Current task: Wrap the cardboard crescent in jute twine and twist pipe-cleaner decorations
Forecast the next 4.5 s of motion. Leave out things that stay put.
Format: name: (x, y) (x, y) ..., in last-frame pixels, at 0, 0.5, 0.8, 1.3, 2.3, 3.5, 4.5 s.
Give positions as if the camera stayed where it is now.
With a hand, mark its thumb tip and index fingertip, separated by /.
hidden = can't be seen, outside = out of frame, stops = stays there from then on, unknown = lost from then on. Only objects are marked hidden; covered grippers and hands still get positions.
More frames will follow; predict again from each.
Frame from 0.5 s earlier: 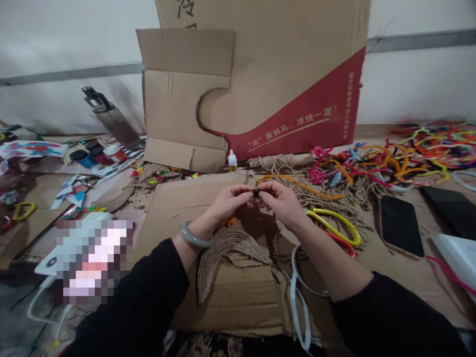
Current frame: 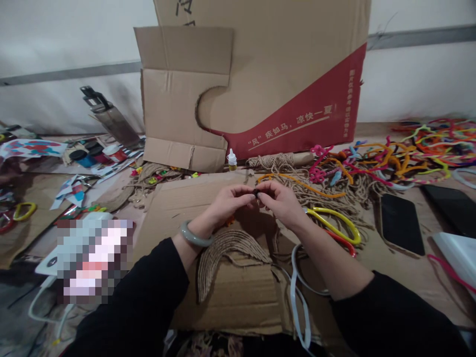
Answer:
dark pipe-cleaner flower: (256, 193) (253, 188) (254, 189) (255, 187) (243, 215) stops
twine-wrapped cardboard crescent: (228, 243) (228, 243) (228, 243) (228, 243) (228, 243) (224, 245) (235, 236)
left hand: (257, 197)/(258, 193) (252, 192)/(252, 189) (254, 193)/(254, 190) (250, 186)/(250, 188) (238, 181)/(237, 184) (205, 179)/(207, 179) (225, 246)/(229, 234)
right hand: (257, 195)/(255, 191) (257, 191)/(256, 192) (257, 192)/(256, 194) (261, 193)/(255, 196) (246, 252)/(241, 237) (190, 311)/(183, 285) (256, 261)/(255, 249)

